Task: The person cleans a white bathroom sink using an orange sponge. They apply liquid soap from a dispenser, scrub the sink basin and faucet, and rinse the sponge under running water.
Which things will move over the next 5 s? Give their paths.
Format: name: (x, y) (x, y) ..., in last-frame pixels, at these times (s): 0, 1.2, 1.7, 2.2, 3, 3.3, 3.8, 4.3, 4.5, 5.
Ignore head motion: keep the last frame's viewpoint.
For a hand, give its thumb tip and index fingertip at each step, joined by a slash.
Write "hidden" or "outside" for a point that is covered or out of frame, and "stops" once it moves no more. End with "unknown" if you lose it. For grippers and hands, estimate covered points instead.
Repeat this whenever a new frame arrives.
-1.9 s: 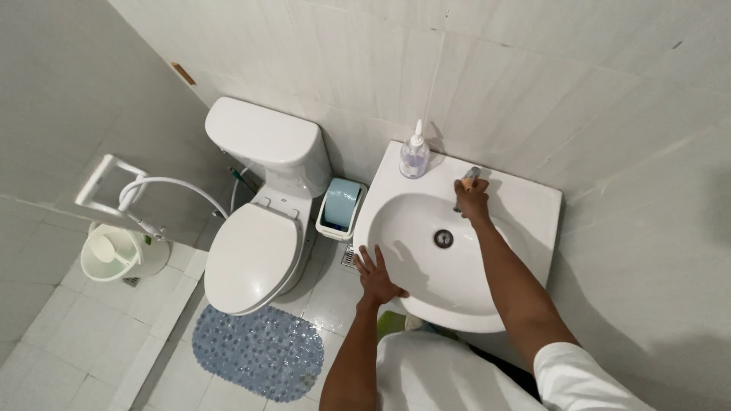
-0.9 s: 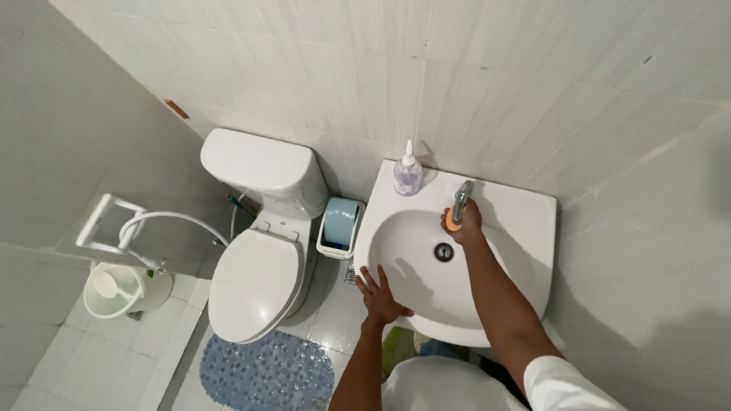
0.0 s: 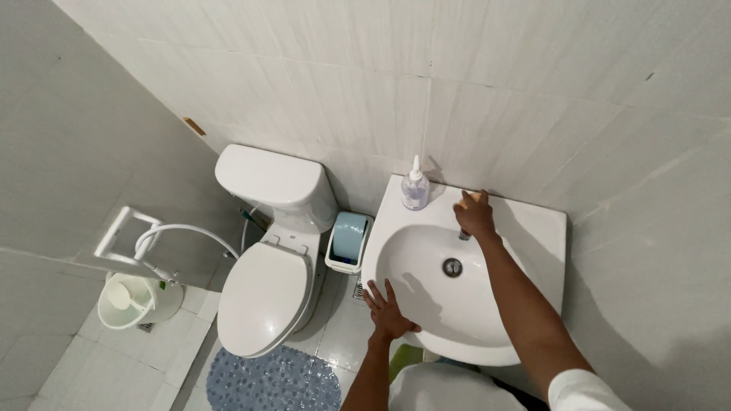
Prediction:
orange sponge: (474, 196) (468, 202) (480, 237) (475, 201) (471, 203) (472, 202) (468, 205) (466, 208) (460, 216) (466, 213)
left hand: (421, 328)/(383, 280) (427, 279)/(403, 249) (488, 223)/(480, 215) (480, 204)/(470, 199) (475, 211)/(460, 205) (477, 209)/(464, 207) (465, 206)/(474, 217) (466, 214)/(468, 227) (461, 220)/(441, 211) (476, 221)/(470, 224)
right hand: (457, 203)/(463, 193) (471, 219)/(478, 197) (493, 223)/(484, 227) (479, 200)/(484, 197) (471, 229)/(479, 219) (468, 226)/(480, 214) (474, 209)/(472, 200) (470, 209)/(470, 206) (470, 224)/(471, 232) (479, 217)/(477, 216)

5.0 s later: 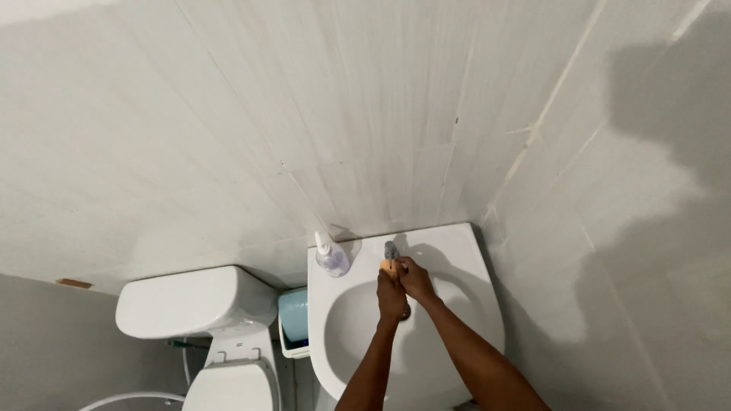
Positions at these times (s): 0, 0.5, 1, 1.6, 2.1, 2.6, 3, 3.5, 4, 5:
left hand: (398, 274)/(395, 277) (397, 272)/(389, 261) (392, 271)/(382, 263) (396, 298)/(382, 274) (397, 284)/(391, 275) (395, 277)/(387, 272) (395, 283)/(384, 275) (393, 296)/(386, 282) (394, 294)/(386, 281) (393, 289)/(378, 276)
right hand: (401, 266)/(401, 263) (399, 257)/(401, 262) (398, 263)/(402, 263) (399, 277)/(403, 277) (396, 280)/(393, 270) (398, 269)/(402, 265) (399, 276)/(403, 278) (402, 279)/(404, 277) (395, 282)/(399, 277) (396, 283)/(402, 282)

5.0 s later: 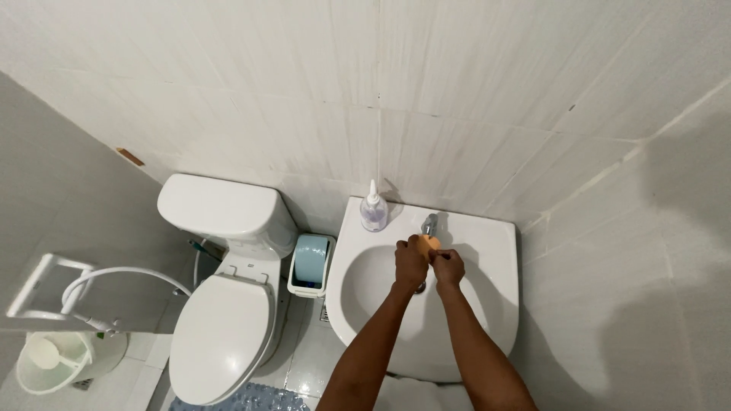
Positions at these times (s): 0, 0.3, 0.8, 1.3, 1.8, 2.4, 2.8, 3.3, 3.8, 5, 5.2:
orange sponge: (427, 244) (429, 245) (424, 240) (426, 240) (424, 237) (424, 229) (429, 233) (434, 247) (389, 265) (347, 286) (340, 290)
left hand: (427, 255)/(416, 239) (419, 257)/(414, 247) (435, 242)/(428, 250) (441, 242)/(437, 246) (428, 231)/(424, 233) (422, 232)/(418, 231) (423, 238)/(423, 229) (430, 262)/(426, 249) (380, 269)/(377, 252) (345, 276)/(336, 264) (346, 305)/(342, 291)
right hand: (429, 252)/(434, 253) (430, 250)/(437, 253) (433, 256)/(436, 252) (443, 248)/(435, 249) (433, 243)/(433, 244) (435, 229)/(438, 233) (434, 231)/(439, 235) (434, 247)/(442, 247) (392, 270)/(398, 262) (354, 301)/(345, 268) (350, 319)/(343, 290)

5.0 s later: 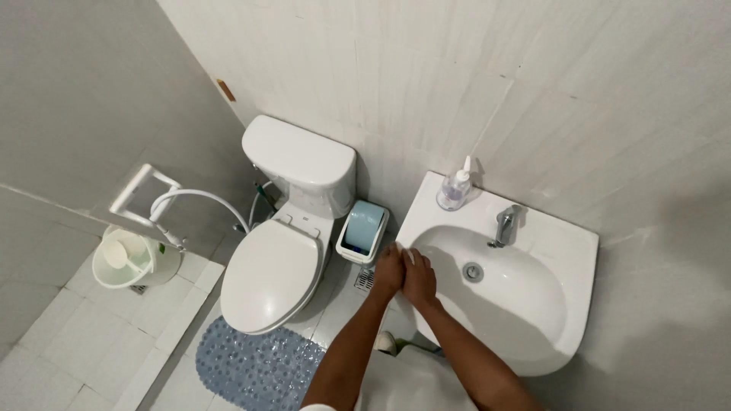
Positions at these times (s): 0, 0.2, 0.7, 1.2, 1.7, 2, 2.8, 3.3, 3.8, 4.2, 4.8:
orange sponge: (403, 267) (395, 269) (448, 307) (509, 351) (536, 353) (571, 323) (572, 249) (548, 243) (556, 239) (535, 232) (585, 243)
left hand: (401, 256)/(394, 243) (398, 285)/(396, 270) (414, 302)/(422, 295) (498, 382)/(516, 365) (522, 394)/(548, 373) (562, 370)/(585, 345) (560, 287)/(580, 258) (537, 286)/(554, 254) (542, 282)/(566, 247) (530, 276)/(542, 243) (582, 287)/(590, 257)
right hand: (406, 283)/(404, 248) (400, 299)/(398, 270) (417, 302)/(416, 306) (514, 358)/(518, 362) (546, 363)/(549, 357) (580, 332)/(579, 329) (575, 246)/(578, 246) (546, 243)/(552, 242) (548, 238)/(555, 235) (531, 237)/(540, 233) (558, 246)/(567, 240)

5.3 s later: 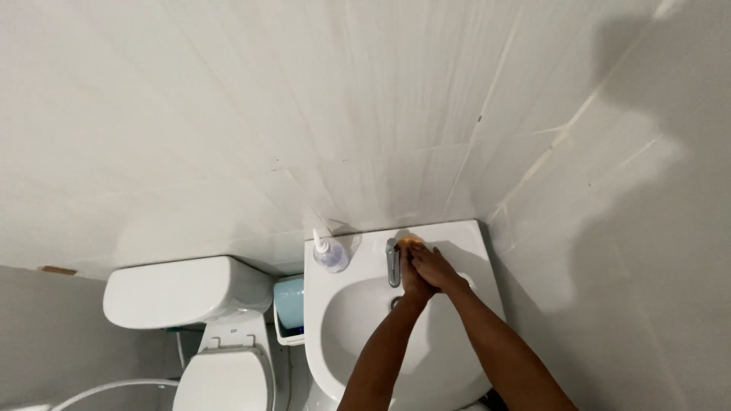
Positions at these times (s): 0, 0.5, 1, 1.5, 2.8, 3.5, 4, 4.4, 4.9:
orange sponge: (411, 245) (410, 257) (412, 298) hidden (412, 297) (377, 238) (363, 274) (332, 301) (348, 389)
left hand: (441, 280)/(426, 251) (420, 309)/(419, 295) (388, 308)/(384, 308) (396, 313)/(391, 309) (343, 345)/(331, 327) (340, 343)/(325, 326) (342, 344)/(328, 327) (315, 343)/(292, 332) (321, 358)/(311, 346)
right hand: (408, 253)/(416, 236) (403, 277)/(408, 246) (410, 293)/(409, 295) (419, 285)/(407, 296) (423, 304)/(409, 286) (377, 253)/(378, 251) (379, 287)/(365, 266) (336, 318)/(326, 299) (356, 385)/(341, 387)

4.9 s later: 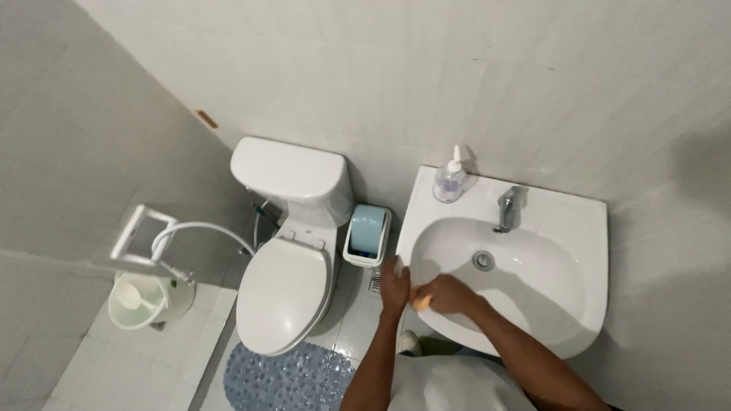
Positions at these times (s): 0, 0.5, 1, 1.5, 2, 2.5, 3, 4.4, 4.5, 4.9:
orange sponge: (421, 301) (407, 267) (415, 283) (424, 299) (404, 286) (413, 299) (429, 305) hidden hidden (441, 324)
left hand: (405, 267)/(396, 256) (408, 270)/(408, 270) (443, 318)/(437, 312) (422, 319)/(417, 295) (414, 314)/(413, 290) (427, 330)/(425, 306) (452, 340)/(447, 309) (454, 338)/(467, 326) (430, 327)/(444, 314) (434, 325)/(444, 319)
right hand: (431, 301)/(415, 298) (411, 288)/(403, 274) (450, 341)/(442, 329) (427, 316)/(416, 300) (388, 281)/(407, 278) (413, 297)/(420, 299) (438, 318)/(433, 300) (474, 342)/(465, 330) (448, 330)/(441, 316) (444, 332)/(444, 330)

